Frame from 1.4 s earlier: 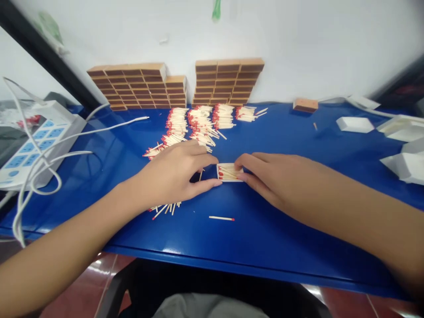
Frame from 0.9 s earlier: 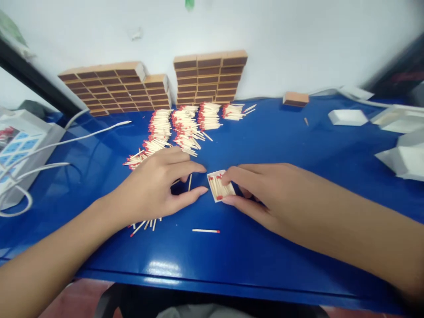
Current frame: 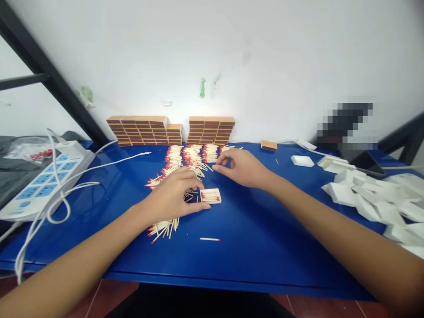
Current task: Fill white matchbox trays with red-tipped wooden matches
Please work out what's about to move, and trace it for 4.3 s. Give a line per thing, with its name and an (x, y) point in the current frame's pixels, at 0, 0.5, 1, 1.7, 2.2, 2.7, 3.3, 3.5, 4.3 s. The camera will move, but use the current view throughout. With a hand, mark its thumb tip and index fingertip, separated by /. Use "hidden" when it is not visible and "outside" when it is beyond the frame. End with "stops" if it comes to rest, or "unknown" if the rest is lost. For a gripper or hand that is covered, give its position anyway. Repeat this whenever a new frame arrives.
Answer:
white matchbox tray: (210, 196) (209, 195) (206, 188) (203, 183) (200, 175) (198, 172) (197, 171) (198, 176) (200, 177)
left hand: (211, 207)/(204, 193) (209, 205)/(203, 193) (207, 197)/(199, 186) (200, 191)/(197, 180) (199, 182)/(194, 171) (197, 179)/(193, 168) (196, 180)/(192, 169) (198, 183)/(195, 172) (199, 185)/(194, 175)
right hand: (215, 169)/(219, 168) (210, 167)/(213, 170) (215, 166)/(217, 170) (214, 162)/(215, 163) (215, 163)/(216, 164) (214, 164)/(215, 165) (214, 164)/(215, 165) (205, 174)/(206, 175) (209, 172)/(210, 175)

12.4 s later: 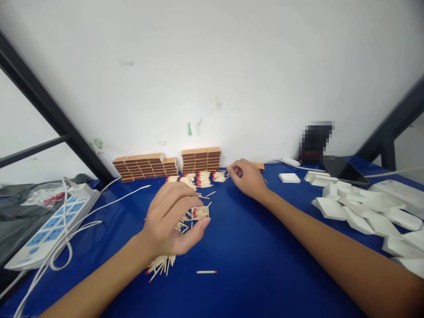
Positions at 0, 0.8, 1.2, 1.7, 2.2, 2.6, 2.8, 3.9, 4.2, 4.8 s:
white matchbox tray: (201, 213) (201, 211) (197, 201) (196, 204) (198, 206) (200, 208) (200, 207) (198, 207) (199, 208) (198, 200)
left hand: (201, 222)/(199, 212) (199, 217)/(198, 207) (197, 208)/(194, 198) (198, 212)/(195, 199) (199, 215)/(197, 200) (200, 216)/(198, 203) (200, 217)/(198, 204) (199, 219)/(196, 201) (200, 219)/(197, 202) (195, 208)/(196, 197)
right hand: (229, 168)/(231, 172) (216, 183)/(218, 185) (205, 199)/(209, 199) (202, 203)/(206, 203) (206, 205)/(206, 204) (219, 183)/(220, 182) (222, 184)/(222, 185) (203, 210)/(205, 208) (202, 207)/(206, 207) (211, 190)/(210, 193)

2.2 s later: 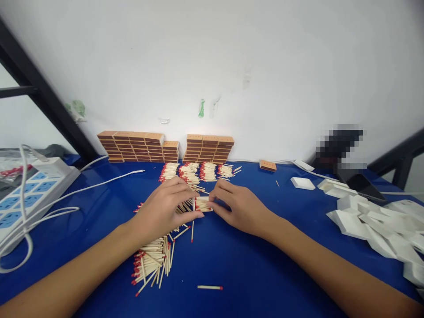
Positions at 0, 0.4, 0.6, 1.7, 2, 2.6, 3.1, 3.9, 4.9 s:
white matchbox tray: (203, 204) (205, 207) (206, 206) (203, 206) (205, 207) (205, 198) (212, 209) (209, 204) (205, 208)
left hand: (203, 215)/(202, 197) (205, 218)/(204, 201) (206, 219)/(203, 202) (203, 220)/(202, 198) (205, 220)/(202, 200) (201, 208)/(203, 194) (207, 225)/(210, 215) (207, 213)/(209, 202) (209, 217)/(204, 202)
right hand: (212, 203)/(211, 202) (227, 179)/(227, 177) (229, 180)/(229, 181) (207, 209)/(209, 206) (206, 206)/(211, 206) (219, 186)/(216, 189) (215, 190)/(214, 193) (217, 192)/(212, 194) (209, 203)/(206, 203)

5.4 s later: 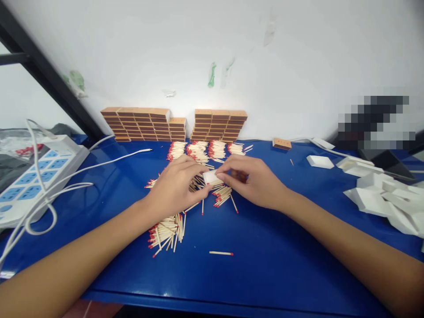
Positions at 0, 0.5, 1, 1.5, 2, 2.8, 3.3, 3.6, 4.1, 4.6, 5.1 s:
small bunch of red-tipped matches: hidden (224, 191) (221, 182) (217, 182) (215, 183) (215, 185) hidden hidden hidden hidden hidden
small bunch of red-tipped matches: hidden hidden hidden hidden hidden hidden (224, 199) (222, 198) (221, 193) (220, 188) (221, 185)
right hand: (221, 174)/(220, 178) (224, 192)/(227, 192) (223, 182)/(224, 184) (219, 178)/(219, 179) (221, 179)/(219, 180) (219, 183)/(217, 184) (222, 203)/(226, 198) (222, 200)/(226, 200) (225, 193)/(229, 197) (221, 186)/(227, 191) (220, 182)/(221, 188)

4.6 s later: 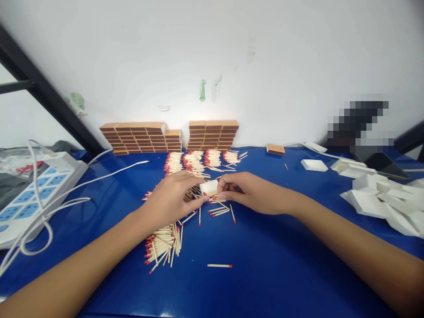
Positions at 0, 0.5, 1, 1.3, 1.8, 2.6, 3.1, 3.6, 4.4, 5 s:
small bunch of red-tipped matches: (216, 198) (217, 194) (220, 190) (219, 186) (220, 185) (219, 184) (218, 181) (219, 181) (220, 180) (217, 172)
right hand: (216, 196)/(223, 200) (215, 191)/(217, 197) (213, 192)/(222, 194) (216, 191)/(219, 192) (215, 186)/(218, 191) (214, 183)/(218, 189) (214, 179)/(214, 186) (216, 180)/(212, 183) (215, 175)/(214, 180) (217, 167)/(220, 170)

